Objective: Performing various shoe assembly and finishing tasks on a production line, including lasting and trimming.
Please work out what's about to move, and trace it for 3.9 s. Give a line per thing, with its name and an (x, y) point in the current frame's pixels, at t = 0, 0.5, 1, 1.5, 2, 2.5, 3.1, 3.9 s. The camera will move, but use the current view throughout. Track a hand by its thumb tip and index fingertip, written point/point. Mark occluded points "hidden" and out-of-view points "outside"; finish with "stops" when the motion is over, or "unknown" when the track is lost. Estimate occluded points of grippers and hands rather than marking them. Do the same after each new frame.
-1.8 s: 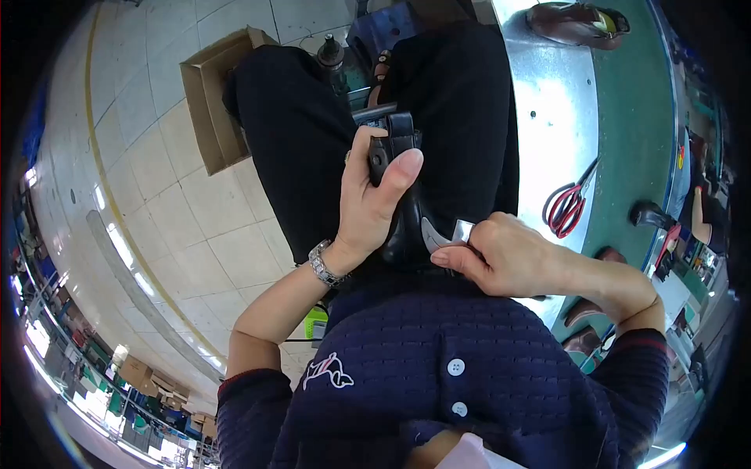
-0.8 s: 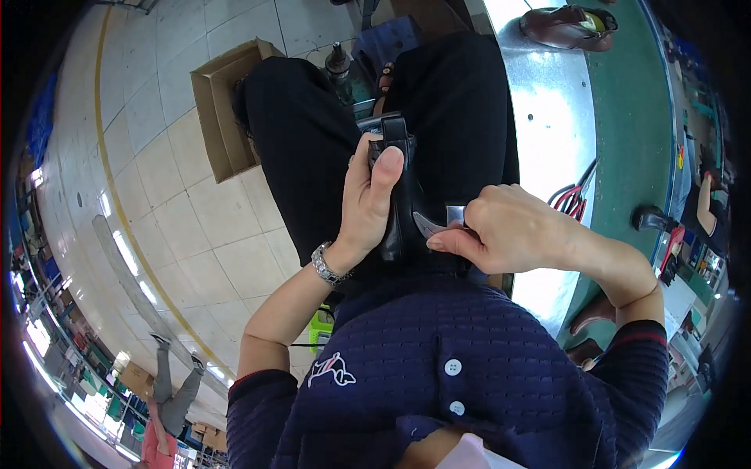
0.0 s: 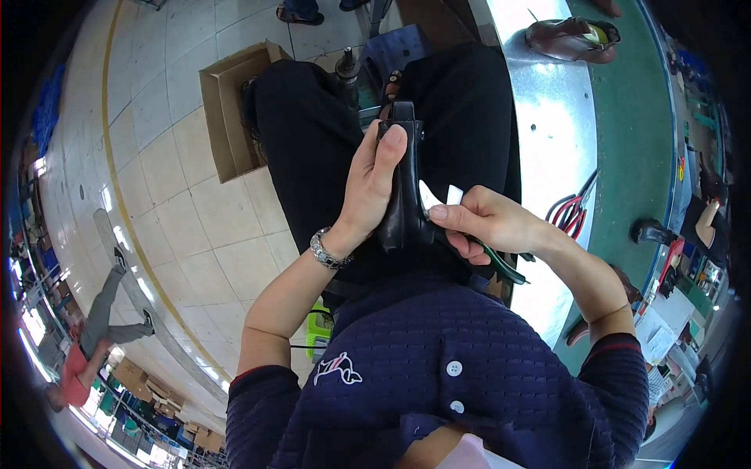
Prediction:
black leather ankle boot: (405, 188) (405, 189) (401, 173) (406, 179) (406, 188) (408, 173) (408, 169) (402, 185)
green-handled lasting pliers: (455, 211) (452, 210) (458, 221) (455, 221) (455, 211) (454, 197) (457, 210) (535, 137)
left hand: (398, 128)/(409, 145) (399, 130)/(407, 147) (383, 112)/(398, 132) (398, 121)/(409, 138) (394, 131)/(407, 151) (393, 108)/(411, 126) (392, 105)/(412, 120) (382, 156)/(373, 129)
right hand: (431, 208)/(474, 252) (425, 216)/(478, 258) (443, 222)/(474, 263) (433, 237)/(460, 234) (429, 205)/(474, 251) (424, 195)/(472, 246) (432, 182)/(459, 244) (543, 147)/(546, 124)

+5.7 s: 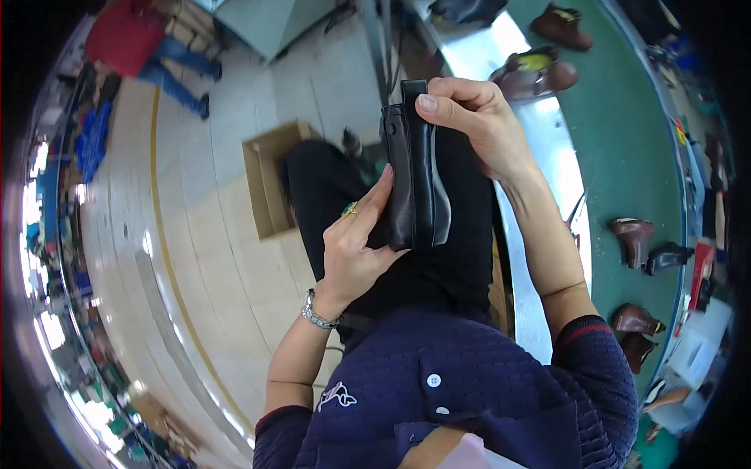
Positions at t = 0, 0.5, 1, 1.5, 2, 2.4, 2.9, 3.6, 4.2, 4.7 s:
black leather ankle boot: (415, 176) (591, 102) (615, 110) (610, 111) (627, 110) (610, 103) (606, 104) (540, 182) (600, 162) (641, 127)
left hand: (408, 238)/(390, 172) (531, 168)/(540, 92) (561, 183)/(585, 112) (582, 158)/(586, 128) (587, 138)/(579, 94) (564, 165)/(583, 92) unknown
right hand: (416, 105)/(410, 111) (600, 55)/(585, 57) (611, 126)/(617, 99) (592, 166)/(601, 134) (593, 127)/(632, 100) (600, 130)/(613, 94) (608, 128)/(608, 95) (513, 261)/(566, 190) (573, 192)/(572, 159) (611, 170)/(632, 165)

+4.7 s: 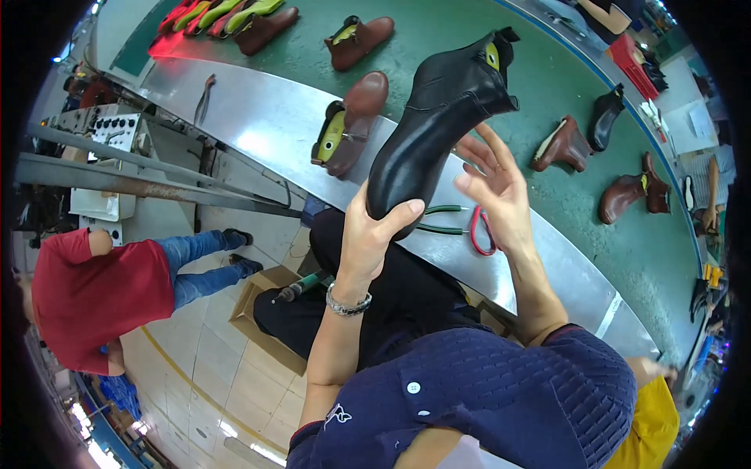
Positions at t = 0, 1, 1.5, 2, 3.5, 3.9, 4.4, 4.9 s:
black leather ankle boot: (437, 123) (523, 111) (541, 125) stops
brown leather ankle boot: (350, 124) (350, 124) (350, 124) (354, 119) (287, 260) (291, 135) (301, 129) (301, 129)
brown leather ankle boot: (359, 42) (359, 42) (359, 42) (359, 42) (359, 42) (359, 42) (357, 42) (360, 58)
right hand: (452, 177)/(478, 125) (519, 125)/(537, 118) (489, 128)/(506, 113) (330, 159)/(337, 145) (225, 223)/(242, 228) (271, 148)/(278, 146) (340, 59)/(353, 40) (361, 33)/(372, 38)

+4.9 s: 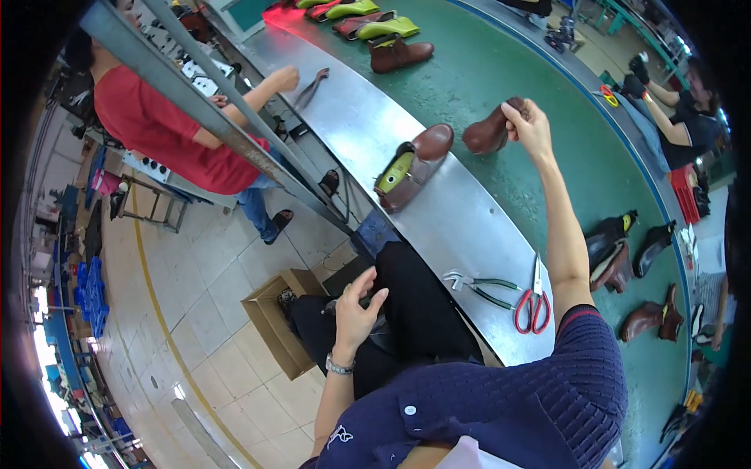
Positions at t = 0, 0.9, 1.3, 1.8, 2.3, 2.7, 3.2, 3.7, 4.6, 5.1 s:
brown leather ankle boot: (493, 128) (382, 309) (472, 254) (501, 250) (497, 240) (446, 215) (447, 222) (461, 214) (434, 213) (441, 217)
left hand: (387, 291)/(374, 267) (407, 346)/(358, 281) (473, 297)/(429, 222) (510, 268)/(491, 227) (502, 243)/(488, 212) (450, 268)/(439, 206) (449, 273)/(435, 218) (455, 264)/(445, 211) (443, 261)/(420, 211) (447, 269)/(423, 214)
right hand: (501, 106)/(505, 113) (396, 284)/(390, 255) (495, 287)/(495, 248) (528, 276)/(529, 258) (520, 256)/(522, 238) (453, 259)/(465, 202) (454, 246)/(436, 216) (465, 236)/(453, 211) (437, 279)/(455, 208) (433, 268)/(453, 207)

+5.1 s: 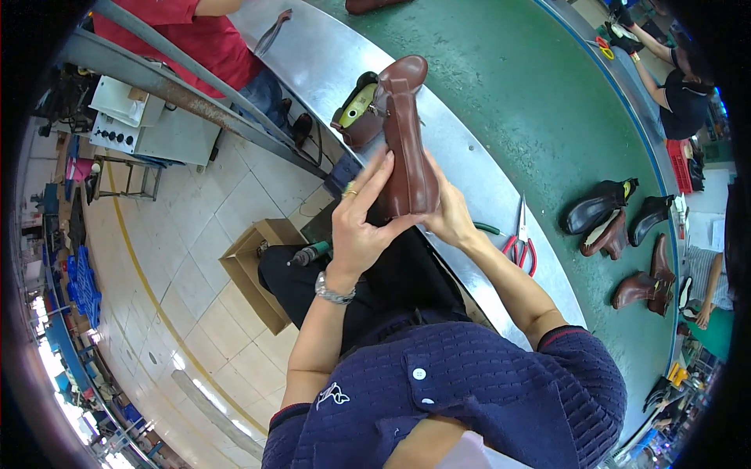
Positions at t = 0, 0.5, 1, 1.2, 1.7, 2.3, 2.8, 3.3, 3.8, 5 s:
green-handled lasting pliers: (481, 227) (436, 228) (452, 229) (385, 269) (293, 285) (296, 277) (303, 277) (239, 256) (263, 282) (313, 321)
brown leather ankle boot: (408, 158) (282, 323) (315, 297) (318, 293) (315, 298) (313, 304) (317, 299) (311, 300) (315, 305) (329, 305)
left hand: (418, 218)/(386, 154) (242, 328)/(259, 302) (278, 278)/(297, 262) (280, 274)/(298, 256) (276, 263)/(280, 242) (279, 262)/(280, 245) (280, 255)/(287, 241) (278, 263)/(278, 245) (282, 270)/(275, 246) (364, 338)/(307, 289)
right hand: (404, 215)/(424, 146) (428, 247)/(428, 213) (453, 230)/(450, 216) (386, 278)/(377, 243) (300, 285)/(304, 268) (308, 289)/(315, 276) (321, 288)/(325, 270) (278, 271)/(232, 238) (312, 276)/(262, 259) (348, 349)/(326, 291)

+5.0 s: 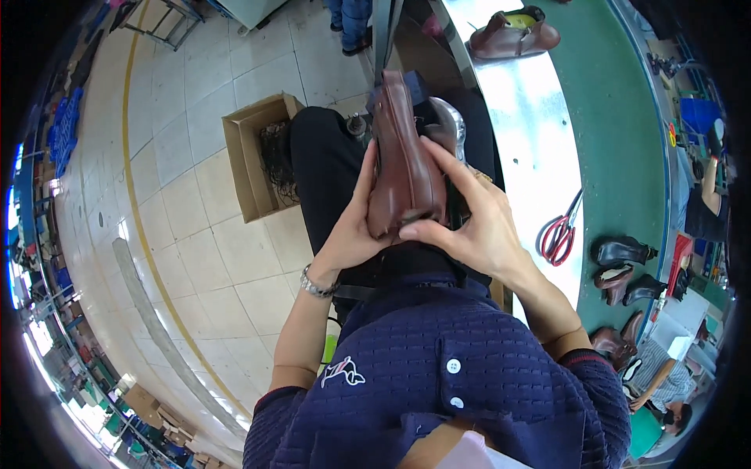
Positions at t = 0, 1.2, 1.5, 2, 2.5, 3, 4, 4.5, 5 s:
green-handled lasting pliers: (453, 141) (448, 242) (444, 244) (440, 232) (443, 233) (435, 214) (534, 168) stops
brown leather ankle boot: (405, 166) (410, 218) (410, 224) (403, 208) (410, 217) (402, 192) (444, 226) (385, 174) (344, 162)
left hand: (412, 233)/(372, 142) (407, 180)/(413, 178) (410, 190)/(416, 191) (395, 166)/(409, 177) (402, 175)/(412, 187) (382, 148)/(405, 153) (443, 277)/(443, 149) (379, 216)/(359, 152) (295, 142)/(363, 134)
right hand: (411, 230)/(428, 139) (439, 242)/(456, 270) (436, 256)/(477, 270) (427, 240)/(459, 263) (429, 242)/(471, 263) (423, 213)/(451, 247) (447, 261)/(474, 206) (407, 198)/(426, 125) (554, 237)/(570, 235)

